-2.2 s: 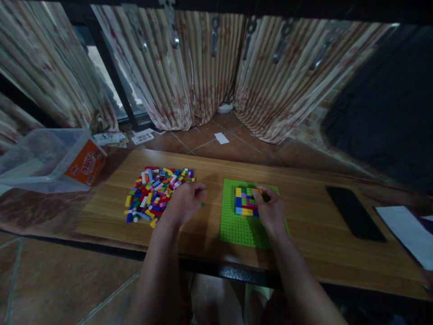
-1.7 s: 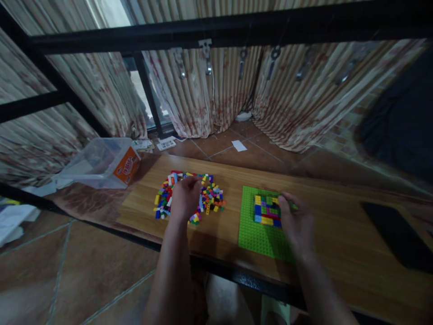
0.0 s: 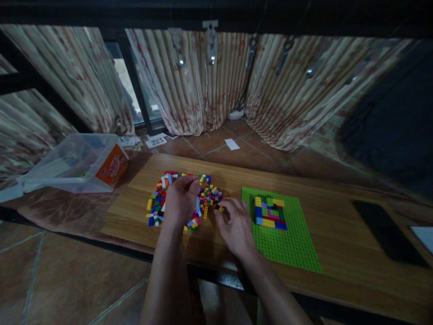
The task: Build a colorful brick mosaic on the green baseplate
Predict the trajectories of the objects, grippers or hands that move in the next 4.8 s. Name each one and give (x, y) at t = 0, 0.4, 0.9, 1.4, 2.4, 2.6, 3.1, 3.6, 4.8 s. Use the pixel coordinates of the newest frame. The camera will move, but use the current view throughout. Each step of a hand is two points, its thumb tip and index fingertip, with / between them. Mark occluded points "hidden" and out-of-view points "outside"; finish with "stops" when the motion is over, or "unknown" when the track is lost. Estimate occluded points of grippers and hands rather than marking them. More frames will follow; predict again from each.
small black brick: hidden (276, 196) (302, 202) (293, 204) (294, 203) (288, 204) (280, 205) (279, 206) (275, 204)
left hand: (199, 183)/(203, 180) (208, 185)/(209, 183) (226, 188)/(227, 186) (275, 209)/(280, 206) (278, 197)/(275, 202) (269, 195)/(267, 200) (268, 198)/(268, 201) (267, 198)/(267, 202) (255, 197)/(256, 202)
right hand: (219, 211)/(216, 207) (273, 199)/(275, 195) (297, 207)/(294, 198) (290, 208)/(285, 203) (291, 208)/(286, 201) (287, 207)/(282, 202) (280, 208)/(278, 202) (280, 208)/(279, 206) (277, 199)/(275, 197)

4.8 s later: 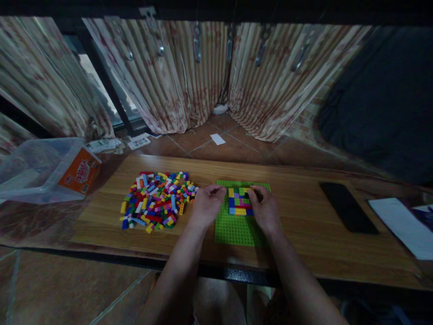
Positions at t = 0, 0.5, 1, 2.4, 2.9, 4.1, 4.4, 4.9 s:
long yellow brick: (181, 208) (181, 208) (181, 208) (192, 199) (218, 196) (237, 192) stops
left hand: (226, 190)/(228, 195) (202, 179)/(201, 181) (166, 172)/(166, 174) (163, 175)/(163, 175) (218, 194)/(218, 195) (230, 195)/(238, 187) (232, 194)/(239, 186) (231, 188)/(233, 181)
right hand: (249, 190)/(249, 188) (264, 187)/(257, 185) (224, 200)/(222, 194) (197, 204)/(194, 204) (219, 200)/(217, 199) (242, 198)/(239, 200) (242, 198)/(240, 198) (260, 192)/(255, 193)

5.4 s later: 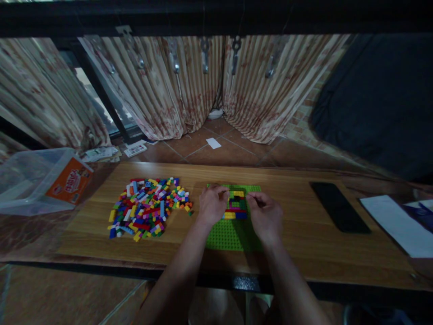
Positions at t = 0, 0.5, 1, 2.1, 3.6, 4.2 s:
long light blue brick: (162, 209) (162, 209) (162, 209) (162, 209) (203, 201) (224, 196)
left hand: (227, 192)/(230, 191) (227, 194)/(230, 191) (216, 190)/(220, 183) (124, 180)/(130, 179) (201, 197)/(206, 195) (216, 203)/(225, 193)
right hand: (250, 195)/(247, 197) (245, 199)/(243, 200) (249, 197)/(247, 198) (167, 224)/(164, 219) (210, 209)/(208, 204) (227, 204)/(225, 204)

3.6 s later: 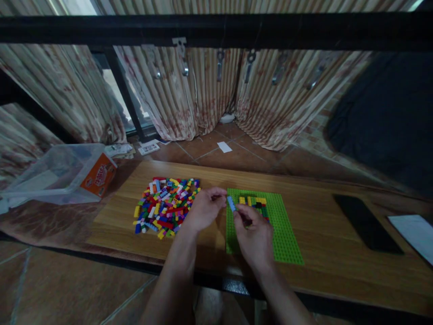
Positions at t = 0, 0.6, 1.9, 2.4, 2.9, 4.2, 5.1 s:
long light blue brick: (231, 204) (249, 201) (249, 202) stops
small light blue brick: hidden hidden hidden hidden hidden (250, 207) (275, 203)
left hand: (226, 200)/(230, 198) (238, 207)/(247, 198) (238, 209)/(247, 200) (210, 193)/(217, 187) (197, 198)/(202, 190) (254, 212)/(251, 208) (206, 213)/(212, 215)
right hand: (237, 213)/(233, 208) (250, 209)/(247, 209) (260, 219)/(246, 203) (262, 217)/(250, 201) (257, 210)/(251, 204) (252, 209)/(250, 205) (277, 204)/(275, 200)

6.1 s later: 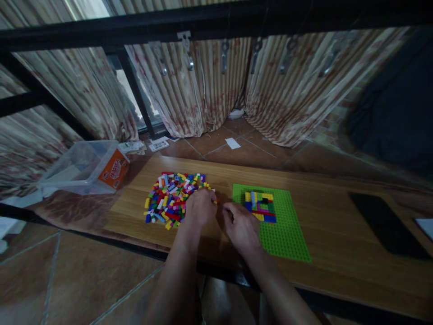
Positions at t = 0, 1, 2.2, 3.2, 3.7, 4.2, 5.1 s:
small dark brick: hidden hidden (230, 189) (249, 192) stops
left hand: (212, 204)/(216, 202) (193, 198)/(199, 191) (226, 190)/(231, 191) (246, 192)/(250, 192) (239, 192)/(243, 186) (207, 192)/(214, 188) (207, 197)/(214, 196)
right hand: (227, 211)/(221, 209) (230, 213)/(224, 212) (268, 200)/(263, 198) (266, 197)/(261, 195) (268, 198)/(262, 197) (266, 200)/(263, 200) (263, 200)/(258, 199)

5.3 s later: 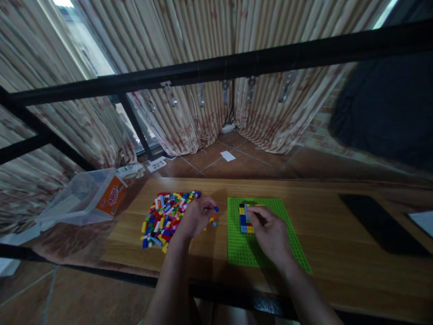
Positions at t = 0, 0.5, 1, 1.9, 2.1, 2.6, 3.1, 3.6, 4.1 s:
small dark blue brick: (216, 209) (239, 213) (256, 205) (240, 207) stops
left hand: (214, 211)/(217, 212) (243, 221)/(239, 216) (209, 213)/(210, 215) (238, 210)/(244, 211) (238, 211)/(245, 210) (238, 211)/(245, 209) (238, 212)/(243, 208) (239, 213)/(246, 211) (237, 216)/(244, 216)
right hand: (250, 213)/(245, 211) (241, 216)/(239, 217) (258, 207)/(254, 203) (244, 207)/(240, 204) stops

